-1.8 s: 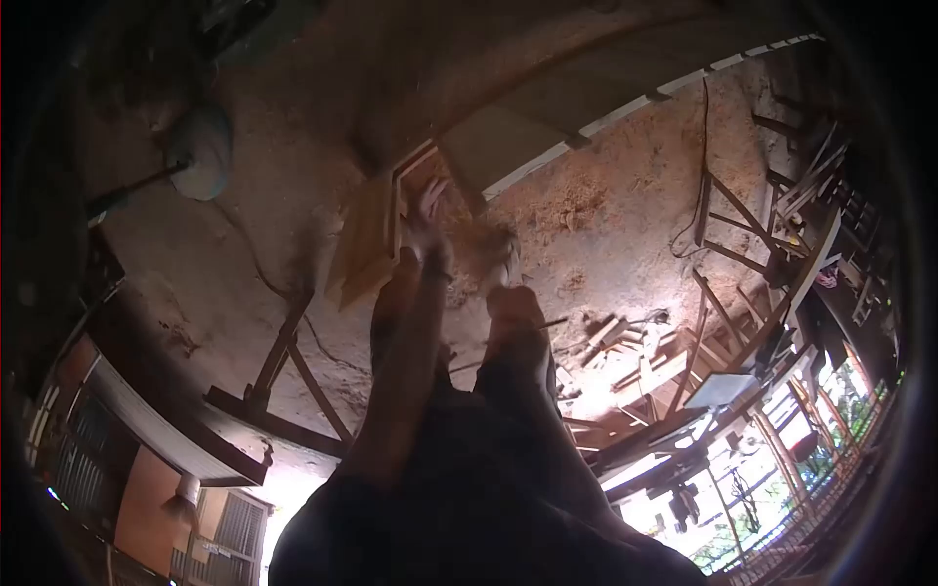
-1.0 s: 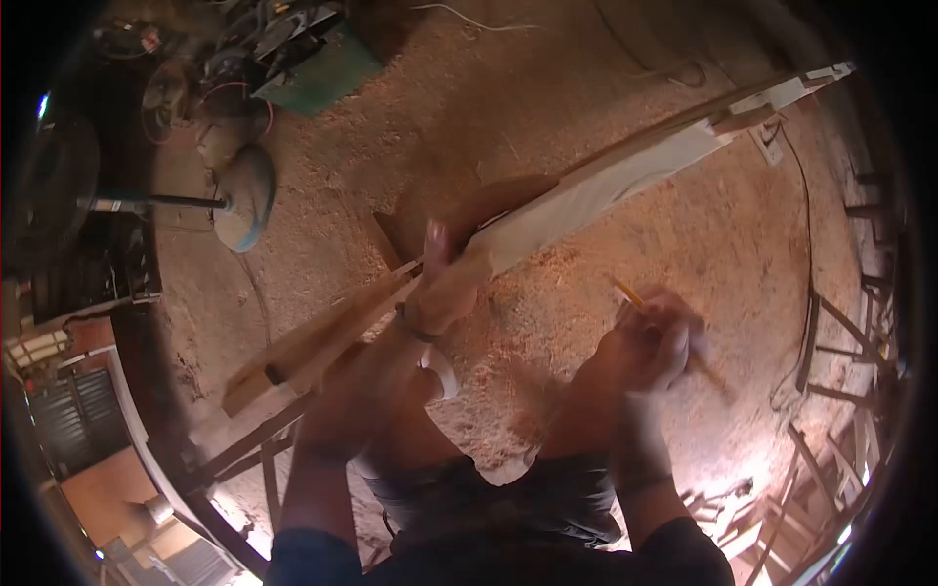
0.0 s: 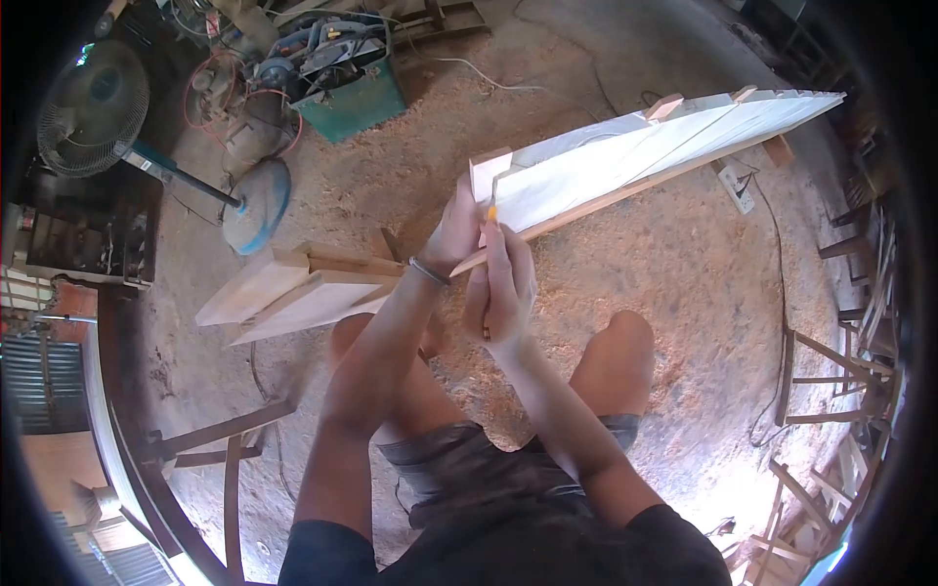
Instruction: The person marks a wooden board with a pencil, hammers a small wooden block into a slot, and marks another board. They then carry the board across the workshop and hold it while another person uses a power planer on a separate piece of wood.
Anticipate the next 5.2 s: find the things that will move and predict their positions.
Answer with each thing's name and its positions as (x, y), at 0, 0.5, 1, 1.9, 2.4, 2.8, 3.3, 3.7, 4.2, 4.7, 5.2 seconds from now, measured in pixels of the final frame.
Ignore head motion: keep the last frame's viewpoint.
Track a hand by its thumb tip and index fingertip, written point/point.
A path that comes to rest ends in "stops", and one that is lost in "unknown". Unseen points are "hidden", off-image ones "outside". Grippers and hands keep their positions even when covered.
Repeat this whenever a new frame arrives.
yellow pencil: (490, 271) (535, 325) (566, 177) (564, 170) (559, 170) (589, 237) (719, 340) (568, 338) (591, 359) (593, 371) (589, 374)
narrow pale wooden slat: (485, 183) (483, 189) (483, 207) (516, 226) (428, 271) (342, 388) (636, 275) (564, 227) (407, 193) (450, 177) (456, 186)
left hand: (487, 187)/(497, 165) (457, 197)/(469, 169) (490, 180)/(489, 153) (490, 100)/(510, 179) (364, 202)/(390, 265) (100, 97)/(212, 18) (681, 461)/(697, 397) (588, 231)/(595, 220) (419, 173)/(437, 184) (452, 184)/(471, 201) (454, 208)/(469, 216)
right hand: (487, 264)/(495, 224) (527, 327)/(532, 294) (541, 173)/(538, 154) (535, 170)/(539, 154) (532, 159)/(533, 148) (557, 233)/(564, 200) (737, 319)/(717, 300) (579, 324)/(548, 320) (590, 340)/(573, 346) (591, 350)/(576, 360) (584, 351)/(569, 362)

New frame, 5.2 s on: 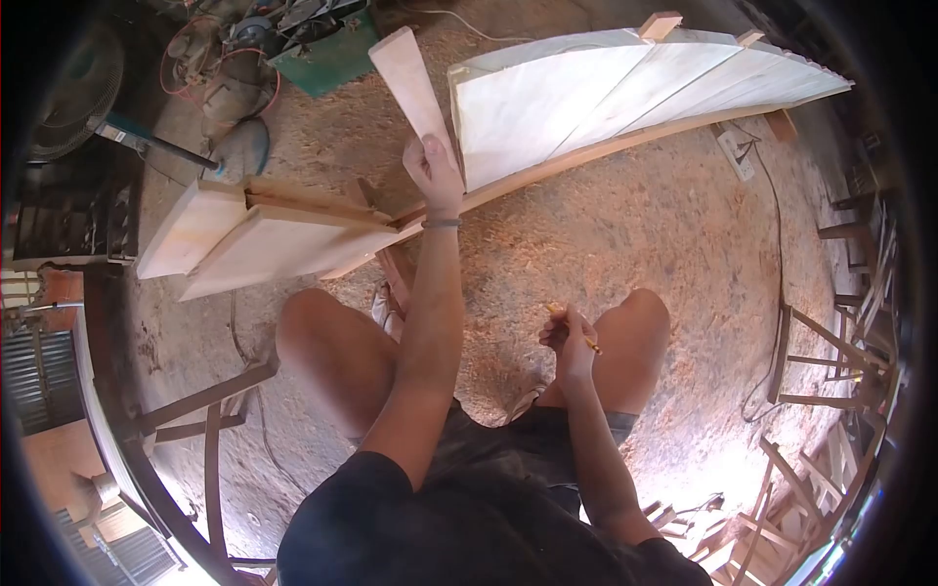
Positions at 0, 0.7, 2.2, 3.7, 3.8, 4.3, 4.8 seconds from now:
yellow pencil: (577, 331) (572, 329) (474, 76) (475, 68) (470, 66) (462, 60) (463, 54)
narrow pale wooden slat: (427, 117) (440, 123) (461, 124) stops
left hand: (423, 140)/(442, 152) (415, 161)/(423, 152) (437, 153)/(463, 152) (440, 179)/(443, 169) (441, 178)/(444, 171) (458, 191)/(454, 188) (458, 190)/(455, 191)
right hand: (573, 306)/(556, 317) (567, 305)/(550, 316) (403, 83)/(439, 63) (404, 84)/(427, 74) (400, 82)/(430, 72) (393, 84)/(429, 64) (396, 83)/(415, 66)

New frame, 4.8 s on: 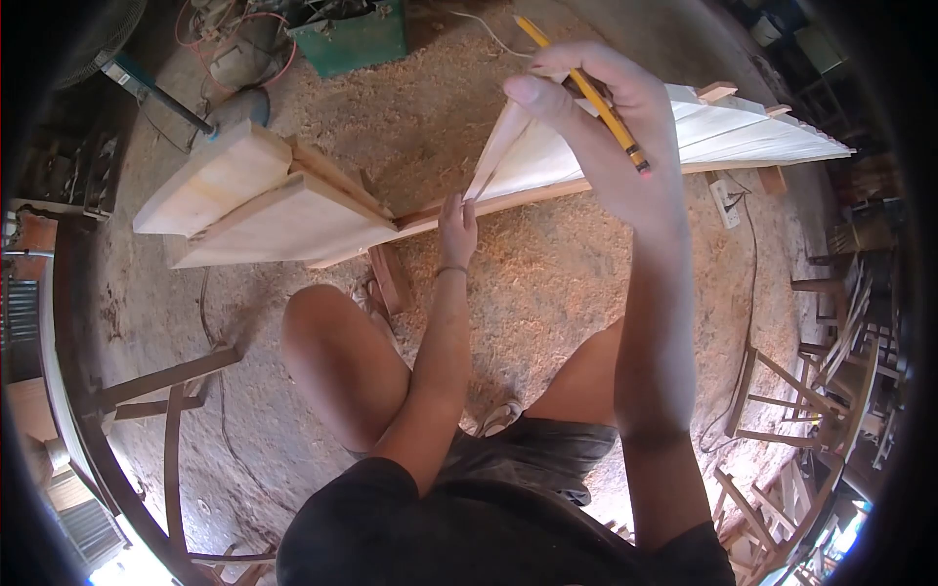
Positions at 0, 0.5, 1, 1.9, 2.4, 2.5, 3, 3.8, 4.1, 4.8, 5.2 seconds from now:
yellow pencil: (586, 91) (565, 101) (619, 108) (579, 83) (595, 36) (607, 42) (584, 59) hidden hidden hidden hidden
narrow pale wooden slat: (503, 135) (491, 140) (414, 146) (395, 130) (524, 103) (543, 106) (530, 103) outside hidden outside outside
left hand: (468, 200)/(465, 200) (470, 202)/(466, 198) (465, 202)/(467, 197) (471, 197)/(469, 192) (510, 193)/(479, 178) (511, 189)/(485, 175) (504, 187)/(487, 179) (589, 40)/(614, 34) (686, 10)/(688, 19) (635, 11)/(650, 21) (620, 24)/(640, 10)
right hand: (515, 95)/(529, 82) (490, 110)/(515, 88) (530, 143)/(531, 57) (484, 101)/(488, 34) (479, 30)/(483, 36) (519, 42)/(515, 56) (504, 66)/(519, 56) unknown

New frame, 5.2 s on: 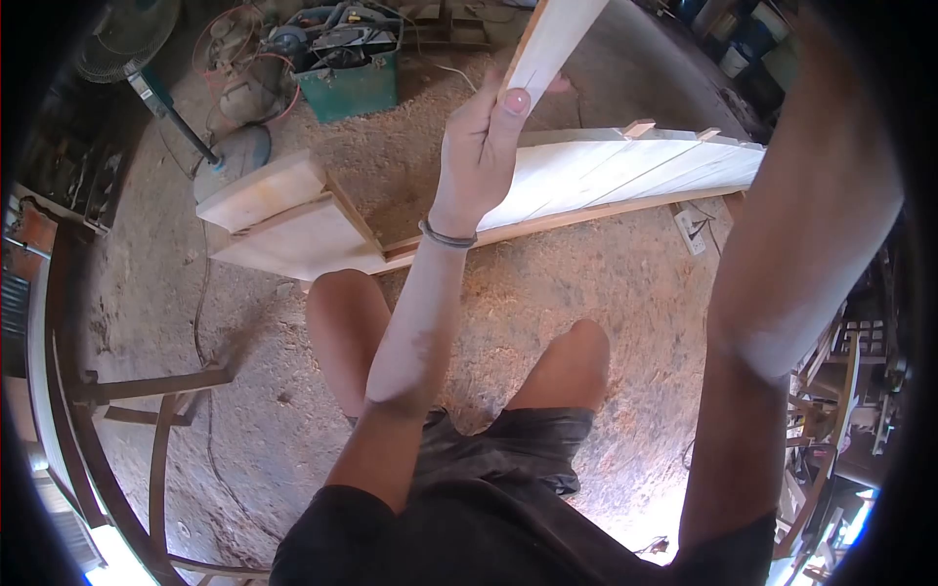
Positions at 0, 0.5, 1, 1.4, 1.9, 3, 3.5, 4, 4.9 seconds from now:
narrow pale wooden slat: (564, 22) outside (532, 13) (561, 2) (631, 22) (642, 81) (606, 141) (581, 106) (452, 154)
left hand: (518, 92)/(548, 75) (469, 83)/(539, 110) (452, 104)/(523, 112) (467, 112)/(532, 125) (480, 123)/(513, 138) (455, 114)/(521, 127) (421, 129)/(482, 108) (444, 197)/(438, 178) (443, 232)/(441, 230)

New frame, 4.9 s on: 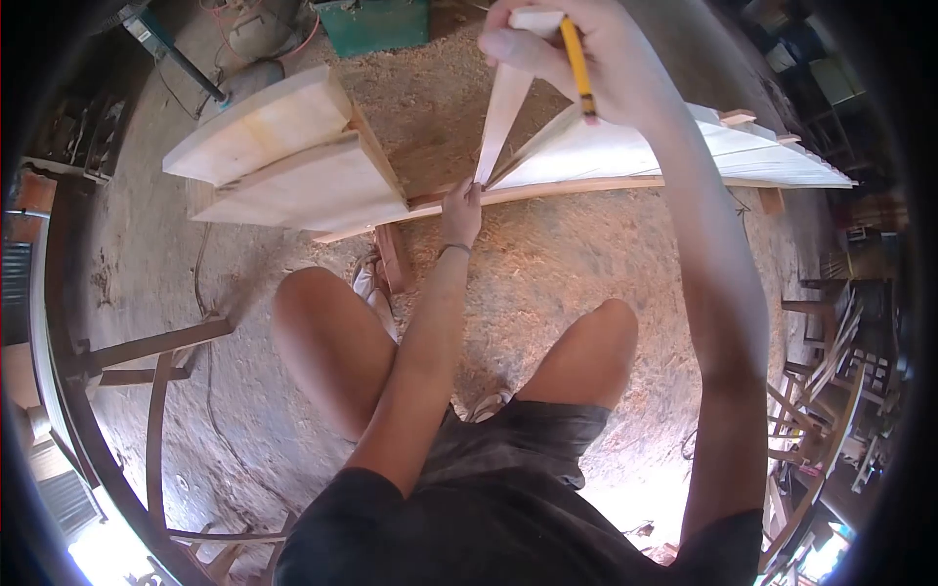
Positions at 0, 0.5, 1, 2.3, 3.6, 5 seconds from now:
yellow pencil: (575, 59) (596, 47) (584, 38) hidden hidden hidden
narrow pale wooden slat: (507, 97) (540, 120) (538, 119) hidden (515, 109) (566, 98)
hammer with reddish-brown handle: hidden hidden hidden hidden (690, 518) (490, 277)
left hand: (477, 184)/(475, 180) (481, 190)/(477, 184) (481, 186)/(479, 182) (534, 195)/(530, 189) (458, 92)/(493, 61) (621, 91)/(621, 77)
right hand: (484, 44)/(503, 35) (577, 37)/(497, 70) (618, 26)/(501, 87) (669, 378)/(667, 358) (695, 519)/(692, 492) (470, 278)/(479, 284)

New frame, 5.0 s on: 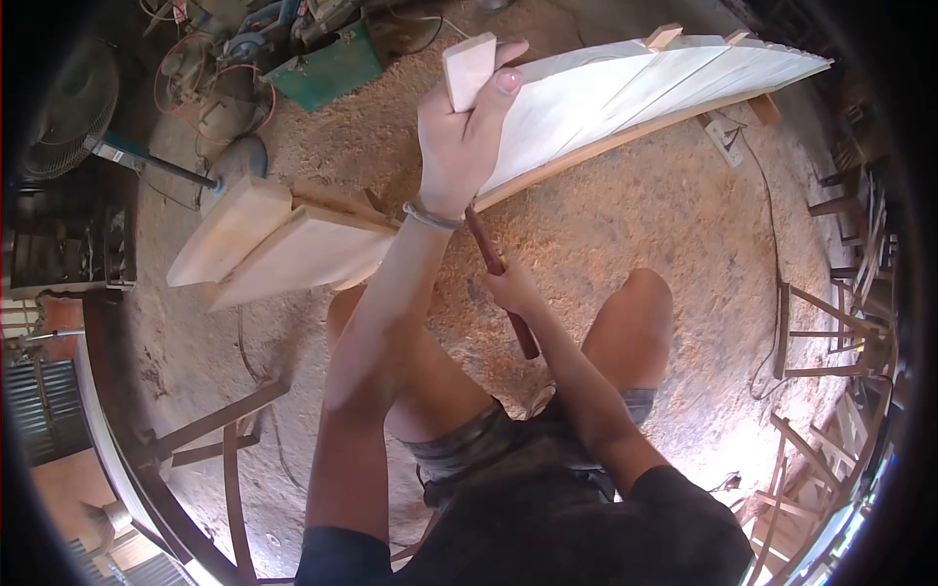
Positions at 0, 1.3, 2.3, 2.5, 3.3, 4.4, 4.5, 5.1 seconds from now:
left hand: (513, 70)/(516, 54) (542, 89)/(536, 77) (550, 92)/(541, 82) stops

